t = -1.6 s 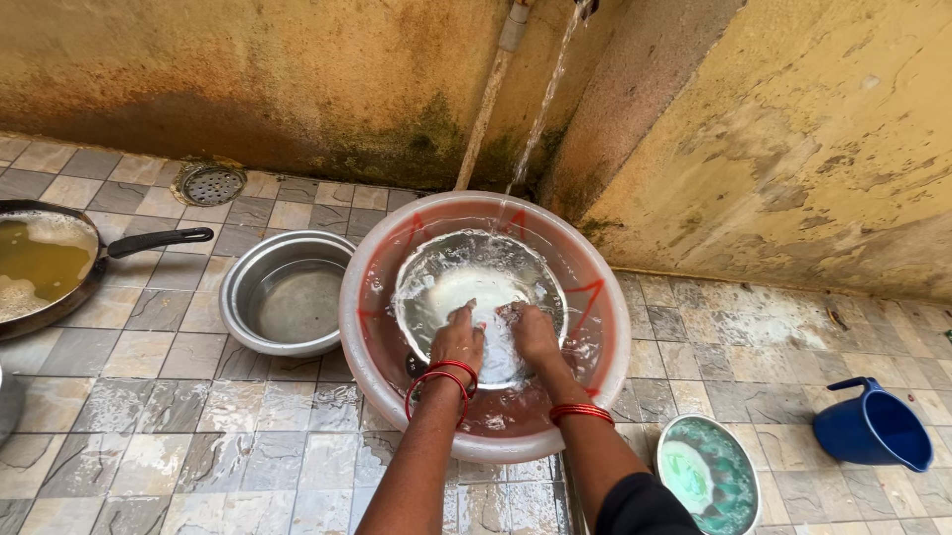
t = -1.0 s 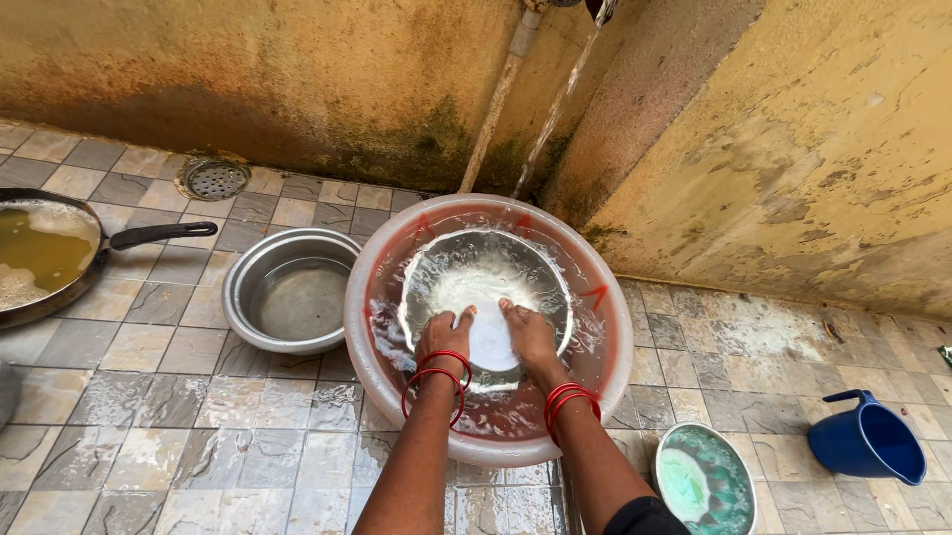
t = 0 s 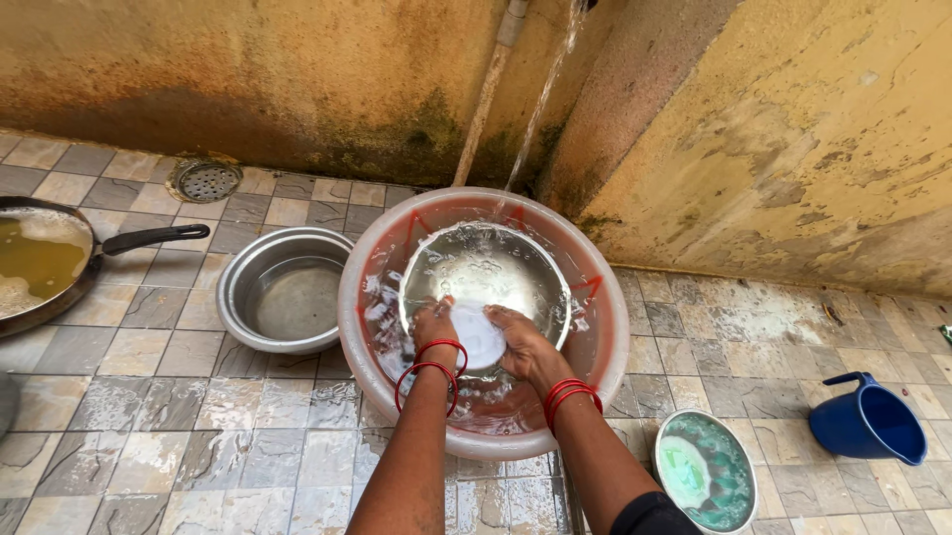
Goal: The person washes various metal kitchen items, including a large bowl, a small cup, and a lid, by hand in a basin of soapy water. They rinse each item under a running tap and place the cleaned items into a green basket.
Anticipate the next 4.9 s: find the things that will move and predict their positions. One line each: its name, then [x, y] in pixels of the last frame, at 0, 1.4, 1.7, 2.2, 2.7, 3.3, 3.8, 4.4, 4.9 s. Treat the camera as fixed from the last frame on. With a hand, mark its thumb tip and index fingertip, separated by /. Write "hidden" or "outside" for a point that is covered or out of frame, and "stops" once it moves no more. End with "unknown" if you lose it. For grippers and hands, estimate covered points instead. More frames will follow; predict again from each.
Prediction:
small white plastic lid: [474, 336] [468, 325] [488, 331] [491, 333] [469, 303] [458, 350] [339, 451] outside hidden
left hand: [446, 299]/[438, 308] [436, 298]/[429, 293] [475, 300]/[457, 304] [473, 320]/[463, 281] [446, 300]/[440, 280] [418, 340]/[420, 333] [302, 467]/[306, 432] unknown
right hand: [491, 308]/[479, 314] [474, 309]/[475, 307] [490, 308]/[495, 317] [498, 310]/[506, 310] [494, 286]/[482, 280] [514, 352]/[489, 340] [403, 431]/[371, 422] unknown

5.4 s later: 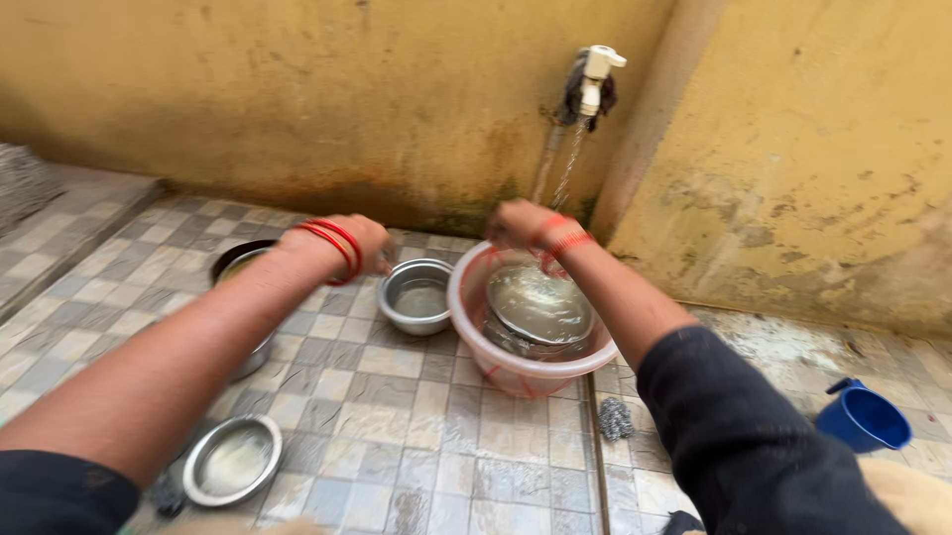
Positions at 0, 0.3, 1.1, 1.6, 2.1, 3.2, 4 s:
large steel bowl: [538, 303] [538, 303] [528, 278] [518, 236] [517, 286] [507, 270] [511, 283]
left hand: [388, 273]/[390, 262] [503, 318]/[503, 310] [490, 323]/[494, 320] [525, 235]/[487, 238] [469, 315]/[482, 318] [447, 307]/[454, 312] [464, 319]/[472, 322]
right hand: [499, 239]/[491, 239] [538, 354]/[550, 342] [553, 252]/[549, 260] [535, 233]/[529, 231] [486, 314]/[497, 270] [488, 349]/[488, 329] [480, 357]/[473, 339]

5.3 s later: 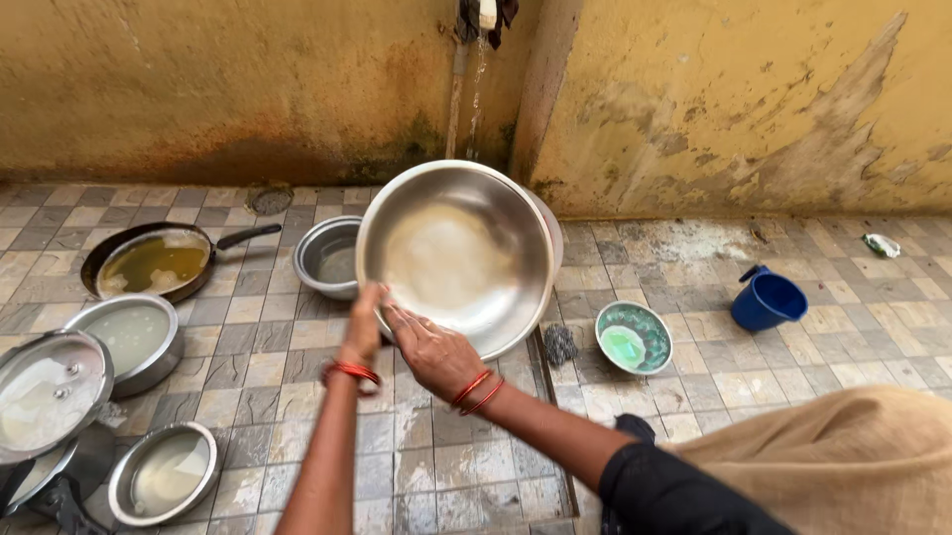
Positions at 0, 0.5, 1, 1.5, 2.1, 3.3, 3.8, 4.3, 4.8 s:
large steel bowl: [455, 262] [430, 233] [410, 237] [432, 215] [453, 272] [421, 275] [438, 260] [429, 271] [395, 222]
left hand: [374, 277]/[390, 282] [356, 267]/[371, 271] [331, 264]/[342, 266] [392, 263]/[381, 254] [382, 256]/[374, 246] [358, 240]/[397, 277] [415, 228]/[417, 272] [403, 231]/[416, 274] [360, 133]/[367, 173]
right hand: [411, 336]/[393, 307] [441, 327]/[416, 314] [446, 320]/[417, 308] [406, 310]/[401, 292] [442, 320]/[416, 278] [451, 203]/[447, 203] [449, 179]/[459, 154] [427, 185]/[438, 171] [389, 134]/[407, 114]

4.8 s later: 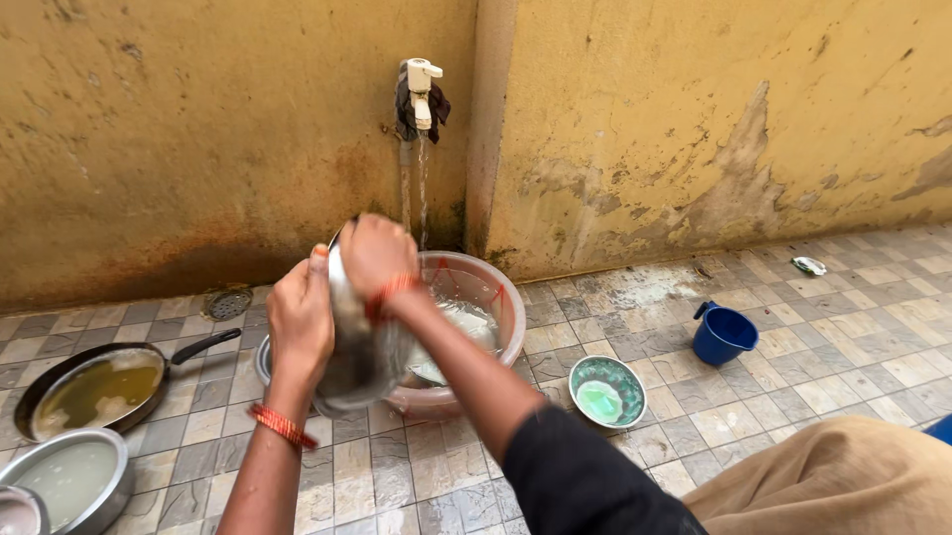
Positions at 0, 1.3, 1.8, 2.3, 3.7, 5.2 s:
large steel bowl: [361, 327] [355, 297] [376, 296] [343, 318] [373, 308] [424, 388]
left hand: [321, 253]/[330, 285] [309, 273]/[324, 279] [375, 307]/[371, 294] [297, 276]/[315, 326] [307, 305]/[343, 311] [329, 345]/[357, 356]
right hand: [350, 246]/[365, 225] [356, 197]/[349, 228] [377, 214]/[377, 220] [347, 223]/[351, 218] [331, 352]/[330, 298] [465, 296]/[467, 318]

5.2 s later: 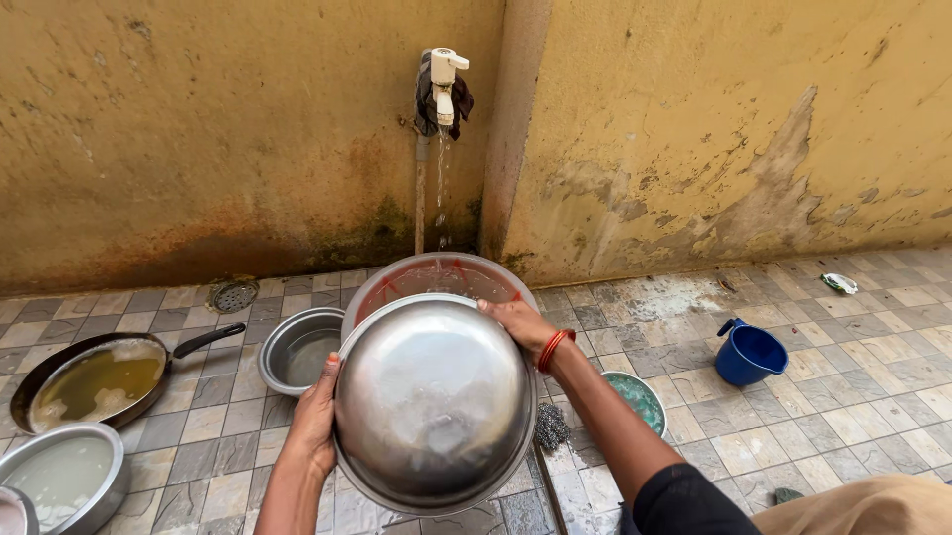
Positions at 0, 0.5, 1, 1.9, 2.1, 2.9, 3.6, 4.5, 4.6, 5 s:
large steel bowl: [434, 403] [446, 282] [442, 323] [451, 311] [435, 304] [443, 302] [444, 303] [452, 312] [452, 317] [463, 313]
left hand: [332, 354]/[362, 364] [367, 333]/[380, 331] [398, 351]/[387, 337] [421, 349]/[395, 337] [412, 333]/[406, 354] [391, 328]/[392, 340] [412, 348]/[410, 367] [416, 347]/[408, 372] [411, 344]/[408, 360] [434, 352]/[428, 366]
right hand: [480, 303]/[482, 327] [464, 262]/[455, 262] [442, 363]/[443, 353] [465, 301]/[459, 287] [398, 322]/[407, 290] [394, 331]/[397, 305] [426, 373]/[417, 347] [446, 360]/[424, 353] [475, 366]/[453, 370] [440, 369]/[435, 362]

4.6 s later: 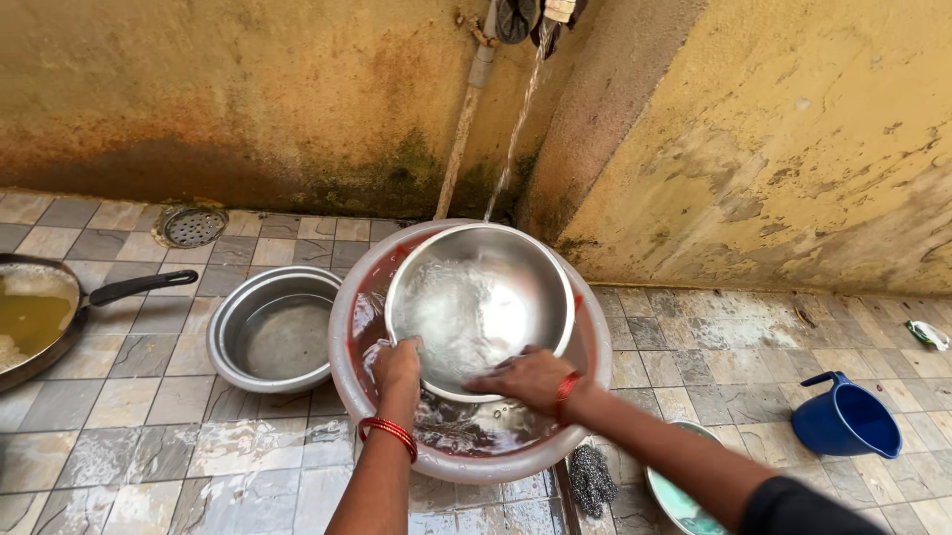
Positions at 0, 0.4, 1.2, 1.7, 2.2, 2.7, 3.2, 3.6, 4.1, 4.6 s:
large steel bowl: [479, 312] [490, 304] [517, 344] [504, 325] [521, 340] [503, 323] [466, 333] [472, 339] [472, 309] [485, 312]
left hand: [418, 338]/[409, 354] [442, 346]/[431, 359] [445, 331]/[450, 331] [433, 340]/[428, 322] [431, 348]/[408, 320] [432, 341]/[412, 296] [398, 338]/[384, 299] [403, 346]/[392, 308] [397, 319]/[386, 313] [403, 319]/[403, 335]
right hand: [505, 390]/[472, 388] [453, 383]/[448, 370] [456, 360]/[462, 332] [471, 333]/[456, 305] [435, 304]/[441, 296] [422, 302]/[413, 276] [481, 285]/[492, 254] [441, 319]/[463, 281] [450, 387]/[437, 370] [422, 303]/[437, 262]

